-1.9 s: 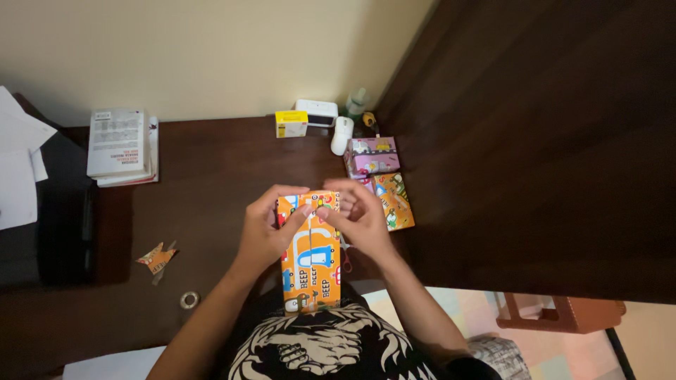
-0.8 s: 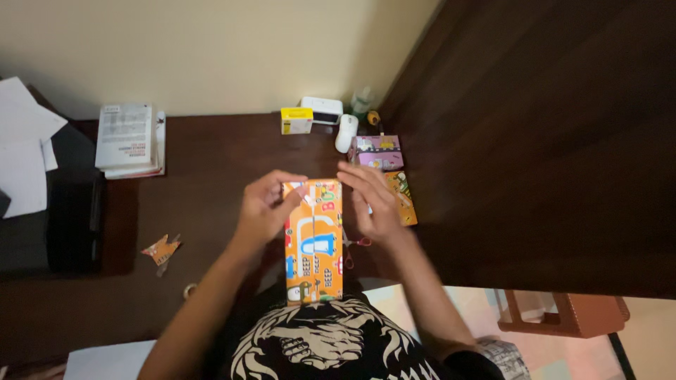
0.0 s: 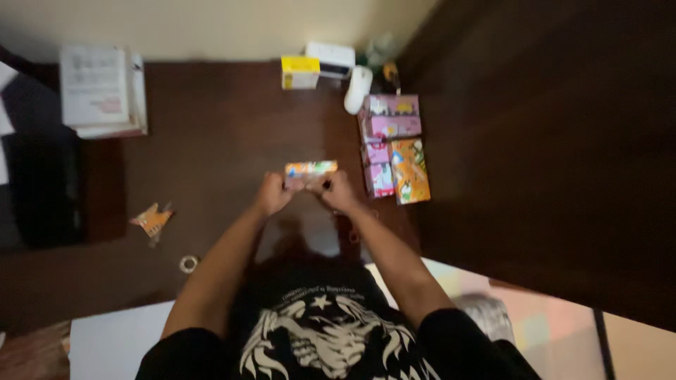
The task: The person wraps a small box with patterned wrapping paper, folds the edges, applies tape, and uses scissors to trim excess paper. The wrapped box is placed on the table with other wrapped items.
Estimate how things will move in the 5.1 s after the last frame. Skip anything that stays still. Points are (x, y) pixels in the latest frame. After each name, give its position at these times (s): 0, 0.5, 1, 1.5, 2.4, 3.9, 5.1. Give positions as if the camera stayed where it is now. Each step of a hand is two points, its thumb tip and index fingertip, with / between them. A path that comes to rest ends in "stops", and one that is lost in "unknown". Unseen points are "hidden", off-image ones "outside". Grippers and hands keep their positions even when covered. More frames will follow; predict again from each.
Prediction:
long flat box in orange patterned wrapping: (311, 173) (305, 191) (309, 217) (309, 215) (302, 215) (306, 162) (292, 197)
left hand: (303, 184)/(298, 181) (283, 191)/(290, 181) (278, 173)/(280, 164) (314, 160)/(317, 160) (293, 161)/(297, 157) (287, 166)/(287, 157) (294, 223)/(286, 231)
right hand: (312, 187)/(319, 184) (311, 187)/(308, 183) (320, 190)/(314, 182) (364, 176)/(360, 149) (310, 188)/(306, 166) (287, 156)/(281, 140) (302, 225)/(310, 218)

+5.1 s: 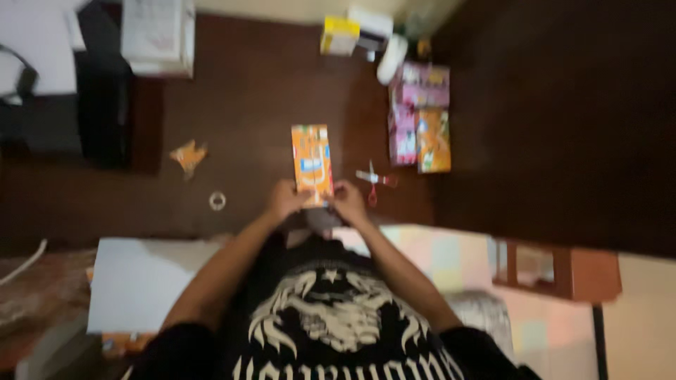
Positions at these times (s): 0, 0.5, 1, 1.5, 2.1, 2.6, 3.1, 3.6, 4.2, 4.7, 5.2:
small roll of clear tape: (218, 201) (218, 201) (218, 201) (219, 208) (320, 212) (321, 204) (325, 203) (334, 197) (344, 197) (343, 198) (332, 201)
left hand: (313, 191)/(304, 198) (214, 187)/(195, 187) (217, 223)/(206, 218) (221, 222)/(218, 217) (315, 220)/(313, 215) (314, 204)/(313, 197) (313, 198)/(313, 193) (320, 194)/(318, 187) (326, 199)/(328, 181) (320, 201)/(336, 185) (316, 214)/(328, 194)
right hand: (321, 194)/(328, 188) (326, 197)/(344, 200) (322, 196)/(336, 197) (322, 196)/(329, 194) (329, 203)/(319, 195) (320, 213)/(329, 210) (323, 208)/(336, 212) (328, 203)/(335, 207) (335, 203)/(342, 209) (329, 201)/(338, 201) (325, 205)/(333, 205)

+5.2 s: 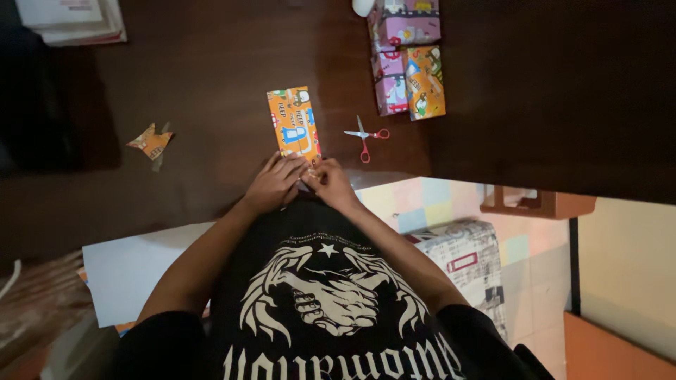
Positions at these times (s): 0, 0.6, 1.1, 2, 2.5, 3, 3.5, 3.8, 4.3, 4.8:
small roll of clear tape: (312, 171) (309, 170) (299, 167) (277, 157) (274, 158) (273, 154) (259, 144) (266, 143) (251, 156) (234, 169)
red-handled scissors: (364, 135) (364, 135) (364, 135) (348, 163) (306, 164) (297, 159) (344, 137) stops
left hand: (297, 187)/(306, 164) (285, 189)/(297, 163) (300, 196)/(296, 159) (283, 169)/(285, 157) (281, 170)/(281, 155) (280, 167)/(280, 154) (259, 148)/(268, 145) (255, 144)/(269, 143) (252, 152)/(270, 151) (198, 169)/(204, 162)
right hand: (305, 176)/(313, 174) (305, 180)/(312, 179) (296, 175)/(302, 174) (357, 175)/(351, 163) (324, 181)/(329, 160) (310, 171)/(318, 154) (351, 159)/(359, 133) (332, 150)/(332, 127) (278, 166)/(263, 161) (218, 172)/(212, 170)

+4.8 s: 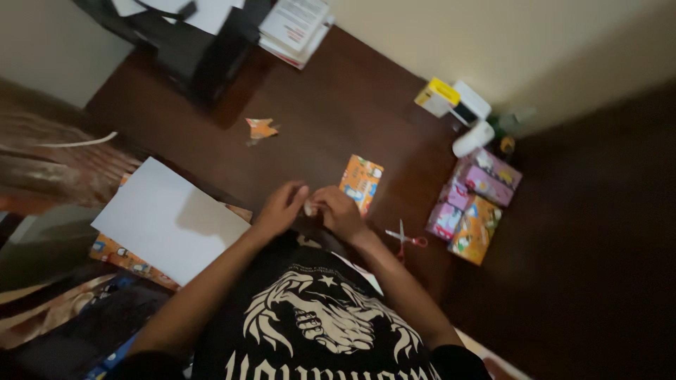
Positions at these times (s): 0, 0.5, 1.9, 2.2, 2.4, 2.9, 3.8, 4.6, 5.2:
long flat box in orange patterned wrapping: (358, 187) (358, 187) (358, 187) (358, 187) (357, 194) (361, 205) (377, 200) (401, 196) (475, 246)
small roll of clear tape: (311, 208) (251, 177) (250, 193) stops
left hand: (308, 191)/(309, 189) (265, 180)/(253, 171) (319, 211)/(318, 185) (358, 234)/(364, 201) (368, 228)/(374, 195) (371, 207)/(363, 178) (374, 197)/(380, 188) (387, 156)/(395, 157) (421, 213)/(418, 212)
right hand: (317, 203)/(316, 199) (272, 165)/(272, 164) (379, 329)/(355, 299) (385, 355)/(370, 316) (378, 289)/(379, 260) (376, 207)/(391, 200) (389, 209)/(391, 202) (442, 232)/(437, 224) (476, 282)/(474, 280)

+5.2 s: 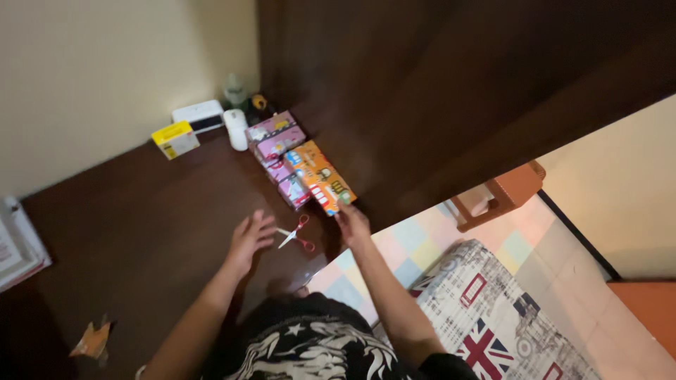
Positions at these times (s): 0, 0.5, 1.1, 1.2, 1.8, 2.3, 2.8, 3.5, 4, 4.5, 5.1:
small yellow and white box: (175, 139) (175, 139) (175, 139) (181, 141) (187, 226) (188, 254) (188, 254) (188, 254) (188, 254) (190, 233) (192, 212)
white-backed sheet of wrapping paper: outside outside outside outside outside outside outside outside outside (150, 300) (166, 292)
left hand: (257, 214)/(262, 213) (221, 241)/(226, 241) (231, 284)/(202, 258) (216, 284)/(195, 254) (214, 290)/(170, 275) (245, 366)/(207, 361) outside outside outside (118, 334)/(117, 337) (128, 318)/(126, 317)
right hand: (340, 198)/(340, 198) (291, 218)/(288, 220) (183, 164)/(156, 133) (187, 151)/(156, 122) (209, 257)/(187, 244) (239, 357)/(227, 358) outside outside outside (203, 218)/(202, 215) (209, 228)/(193, 209)

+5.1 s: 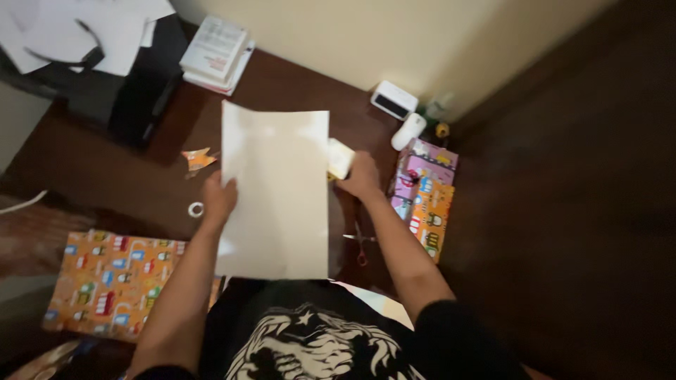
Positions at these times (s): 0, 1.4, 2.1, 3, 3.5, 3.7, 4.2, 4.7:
small yellow and white box: (339, 159) (298, 184) (311, 177) (318, 176) (320, 181) (312, 185) (296, 197) (328, 191)
white-backed sheet of wrapping paper: (275, 193) (306, 182) (306, 182) (298, 182) (310, 181) (294, 168) (295, 174) (292, 179)
left hand: (235, 180)/(233, 177) (271, 220)/(269, 198) (279, 223)/(276, 193) (248, 240)/(255, 256) (268, 222)/(270, 215) (224, 181)/(224, 171) (229, 173)/(216, 146) (217, 173)/(211, 151)
right hand: (338, 183)/(347, 161) (294, 204)/(310, 171) (309, 208)/(335, 175) (302, 191)/(336, 167) (302, 185)/(334, 171) (304, 203)/(324, 172) (287, 217)/(311, 180) (321, 218)/(334, 175)

